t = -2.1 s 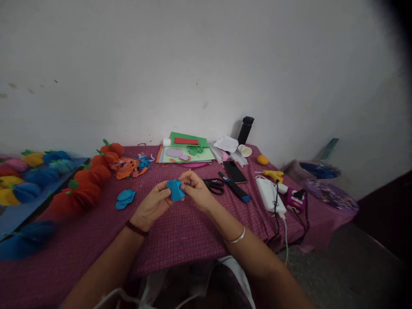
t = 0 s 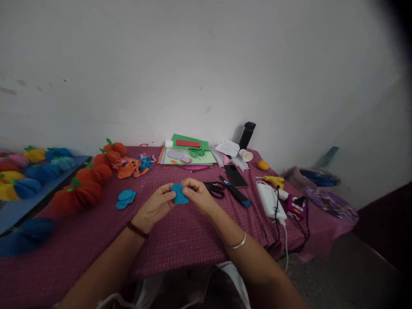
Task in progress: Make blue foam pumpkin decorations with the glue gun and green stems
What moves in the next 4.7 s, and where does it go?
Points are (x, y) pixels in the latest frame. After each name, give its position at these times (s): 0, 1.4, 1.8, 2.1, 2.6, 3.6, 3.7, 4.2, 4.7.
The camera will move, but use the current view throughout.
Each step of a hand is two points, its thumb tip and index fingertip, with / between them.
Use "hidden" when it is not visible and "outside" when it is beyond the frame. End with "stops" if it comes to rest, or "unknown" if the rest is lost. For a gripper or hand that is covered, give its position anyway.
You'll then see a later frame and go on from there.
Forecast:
stack of blue foam cutouts: (180, 194) (178, 189) (180, 184) (182, 183) (188, 186) (179, 191) (182, 186) (180, 190) (169, 184)
left hand: (177, 194)/(177, 190) (176, 190)/(177, 187) (178, 186)/(176, 187) (178, 189)/(176, 191) (175, 182)/(174, 192) (177, 191)/(170, 197) (178, 192)/(171, 198) (177, 194)/(180, 188) (169, 184)/(165, 180)
right hand: (183, 190)/(185, 193) (181, 186)/(184, 188) (187, 182)/(188, 185) (189, 179)/(191, 182) (188, 181)/(188, 189) (175, 201)/(175, 182) (180, 192)/(179, 185) (185, 185)/(186, 184) (175, 206)/(178, 206)

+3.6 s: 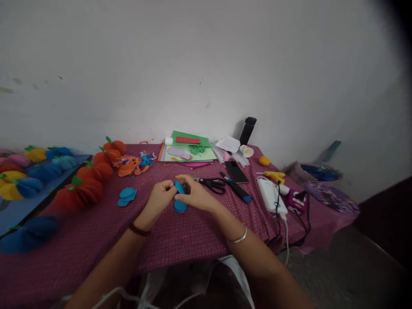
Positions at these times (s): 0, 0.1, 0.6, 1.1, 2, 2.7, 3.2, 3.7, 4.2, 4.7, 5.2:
stack of blue foam cutouts: (180, 188) (182, 183) (180, 186) (169, 181) (181, 202) (175, 183) (172, 181) (159, 177) (158, 178) (171, 186) (168, 183)
round blue foam cutout: (180, 207) (180, 207) (180, 207) (180, 207) (180, 207) (180, 207) (180, 207) (168, 221) (169, 219) (182, 192) (186, 184)
left hand: (178, 188)/(171, 194) (179, 188)/(171, 194) (178, 191)/(181, 185) (170, 181)/(166, 177) (182, 210)/(185, 199) (179, 185)/(172, 184) (177, 183)/(170, 182) (163, 177)/(154, 176) (163, 176)/(155, 175) (178, 190)/(173, 186) (176, 186)/(170, 184)
right hand: (176, 197)/(176, 179) (180, 189)/(179, 181) (185, 182)/(187, 181) (176, 202)/(179, 202) (192, 173)/(195, 177) (191, 178)/(191, 179) (184, 183)/(183, 185) (170, 230)/(174, 220) (170, 220)/(173, 219) (182, 184)/(183, 191) (186, 186)/(185, 185)

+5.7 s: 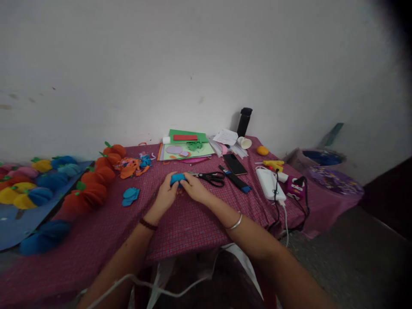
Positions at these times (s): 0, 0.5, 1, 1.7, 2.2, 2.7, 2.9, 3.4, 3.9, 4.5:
stack of blue foam cutouts: (177, 179) (177, 180) (169, 186) (179, 181) (173, 185) (178, 180) (180, 182) (177, 188) (179, 188) (180, 179)
left hand: (180, 182)/(178, 174) (171, 173)/(184, 176) (166, 172)/(179, 174) (178, 182)/(181, 176) (173, 178)/(173, 180) (176, 177)/(178, 177) (179, 184)/(177, 181) (177, 192)/(177, 188) (182, 188)/(182, 186) (177, 180)/(177, 185)
right hand: (180, 182)/(180, 183) (180, 183)/(173, 180) (172, 195)/(168, 179) (183, 181)/(181, 184) (173, 196)/(171, 183) (178, 182)/(176, 183) (181, 182)/(181, 182) (181, 190)/(178, 190) (183, 188)/(180, 190) (179, 182)/(181, 182)

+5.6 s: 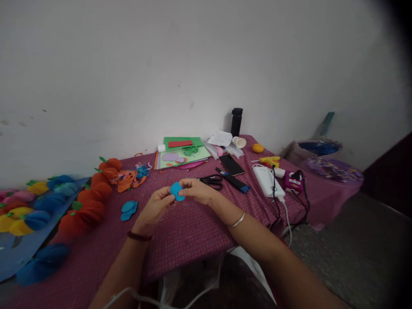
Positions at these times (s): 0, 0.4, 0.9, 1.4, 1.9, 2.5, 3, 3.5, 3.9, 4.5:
left hand: (176, 195)/(177, 193) (178, 188)/(178, 187) (175, 190)/(175, 192) (181, 190)/(181, 190) (177, 190)/(178, 192) (178, 187)/(178, 189) (170, 186)/(171, 189) stops
right hand: (176, 194)/(179, 191) (179, 187)/(182, 189) (176, 191)/(180, 189) (182, 185)/(183, 186) (176, 189)/(179, 187) (180, 187)/(183, 189) (180, 186)/(177, 189) (177, 190)/(179, 191) (176, 187)/(178, 182) (175, 189)/(178, 193)

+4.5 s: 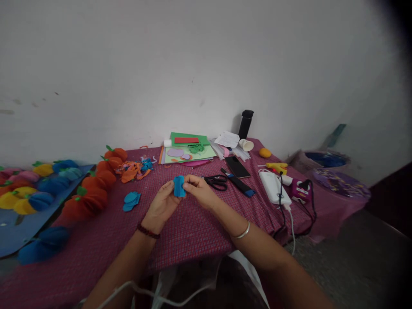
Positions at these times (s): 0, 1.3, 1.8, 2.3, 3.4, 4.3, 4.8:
right hand: (182, 185)/(184, 189) (181, 185)/(184, 187) (182, 184)/(183, 178) (182, 184)/(185, 187) (182, 183)/(183, 180) (179, 197)/(178, 191) (181, 184)/(185, 186)

